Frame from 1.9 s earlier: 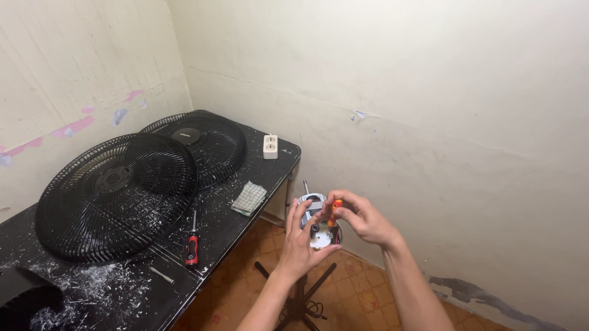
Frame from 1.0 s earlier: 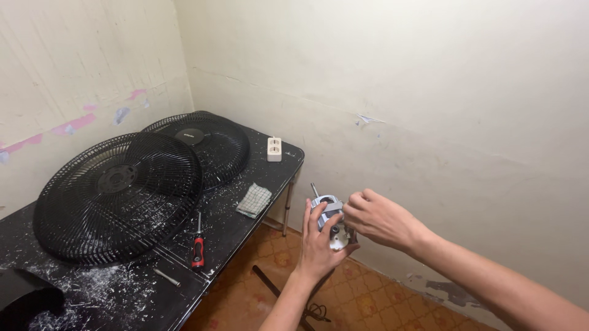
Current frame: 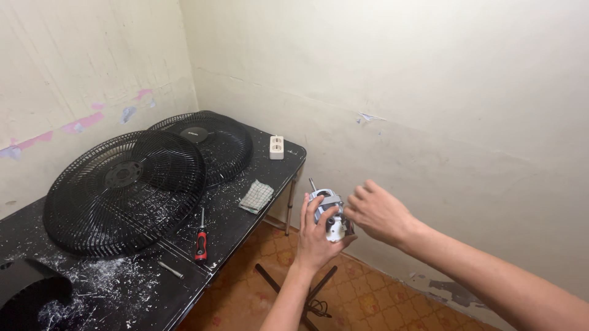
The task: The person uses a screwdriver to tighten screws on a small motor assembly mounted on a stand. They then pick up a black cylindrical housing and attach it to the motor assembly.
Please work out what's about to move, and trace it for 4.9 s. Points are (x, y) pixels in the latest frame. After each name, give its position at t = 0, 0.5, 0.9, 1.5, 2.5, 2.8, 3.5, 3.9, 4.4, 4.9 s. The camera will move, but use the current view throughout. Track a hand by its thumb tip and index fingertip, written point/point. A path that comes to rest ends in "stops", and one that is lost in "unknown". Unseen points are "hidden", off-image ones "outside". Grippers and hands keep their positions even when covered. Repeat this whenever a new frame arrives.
orange-handled screwdriver: hidden (364, 238) (368, 252) (309, 274) (157, 287) (160, 286) (162, 285) (161, 292) stops
left hand: (355, 238)/(337, 207) (348, 229)/(337, 210) (347, 231)/(326, 200) (310, 283)/(304, 271) (180, 289)/(162, 274) (183, 285)/(161, 271) (185, 288)/(162, 271) (191, 293)/(151, 271) (172, 316)/(147, 293) outside
right hand: (359, 217)/(357, 210) (357, 240)/(354, 227) (369, 247)/(360, 238) (311, 275)/(312, 264) (199, 260)/(206, 236) (201, 256)/(205, 234) (215, 249)/(214, 233) (208, 253)/(213, 226) (186, 274)/(178, 262) (191, 272)/(182, 261)

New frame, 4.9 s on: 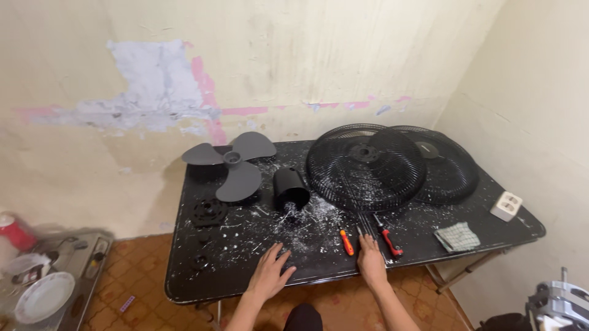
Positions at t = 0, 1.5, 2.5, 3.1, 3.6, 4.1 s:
left hand: (295, 267)/(289, 250) (269, 264)/(264, 257) (270, 266)/(265, 261) (273, 245)/(259, 228) (291, 170)/(276, 154) (306, 186)/(300, 174)
right hand: (364, 245)/(362, 233) (303, 279)/(306, 257) (305, 281)/(307, 261) (308, 281)/(308, 262) stops

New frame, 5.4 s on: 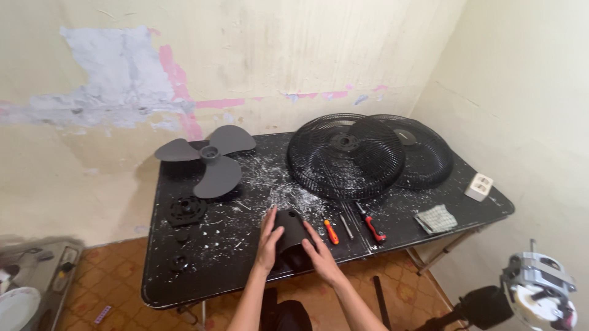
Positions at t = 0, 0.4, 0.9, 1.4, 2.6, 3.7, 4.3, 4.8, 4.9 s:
black cylindrical motor housing: (293, 237) (320, 248) (415, 266) outside (433, 267) (392, 250) (392, 252) (369, 249) (375, 246)
fan motor assembly on stand: (540, 290) (540, 290) (540, 290) (540, 290) (540, 290) (553, 284) (580, 298) (500, 275) (508, 279)
left hand: (281, 228)/(275, 207) (301, 235)/(308, 215) (381, 235)/(402, 228) (475, 290)/(514, 292) (396, 258)/(409, 251) (360, 245)/(372, 239) (356, 246)/(373, 245) (338, 244)/(354, 240) (342, 243)/(359, 240)
right hand: (303, 240)/(305, 222) (345, 235)/(336, 229) (453, 271)/(441, 246) outside outside/(565, 319) (484, 295)/(496, 282) (506, 281)/(529, 298) (447, 278)/(472, 276) (454, 281)/(471, 279)

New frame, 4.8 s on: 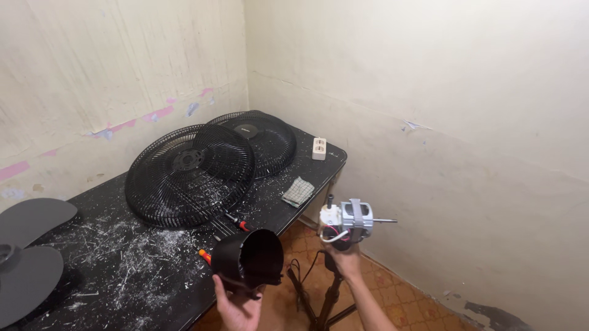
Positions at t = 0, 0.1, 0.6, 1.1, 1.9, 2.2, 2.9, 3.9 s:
black cylindrical motor housing: (248, 261) (251, 255) (272, 233) (290, 233) (327, 230) (331, 227) (340, 221) (337, 218)
fan motor assembly on stand: (347, 222) (353, 221) (386, 217) (381, 226) (381, 230) (381, 231) (380, 231) (374, 230)
left hand: (214, 276)/(233, 260) (218, 273)/(237, 257) (243, 252)/(260, 233) (260, 251)/(277, 234) (305, 241)/(319, 229) (311, 237)/(323, 223) (319, 226)/(331, 213) (321, 213)/(318, 198)
right hand: (323, 242)/(338, 228) (328, 241)/(339, 231) (355, 230)/(364, 227) (351, 240)/(360, 236) (351, 251)/(360, 242) (349, 252)/(359, 242) (348, 257)/(355, 250) (350, 259)/(367, 241)

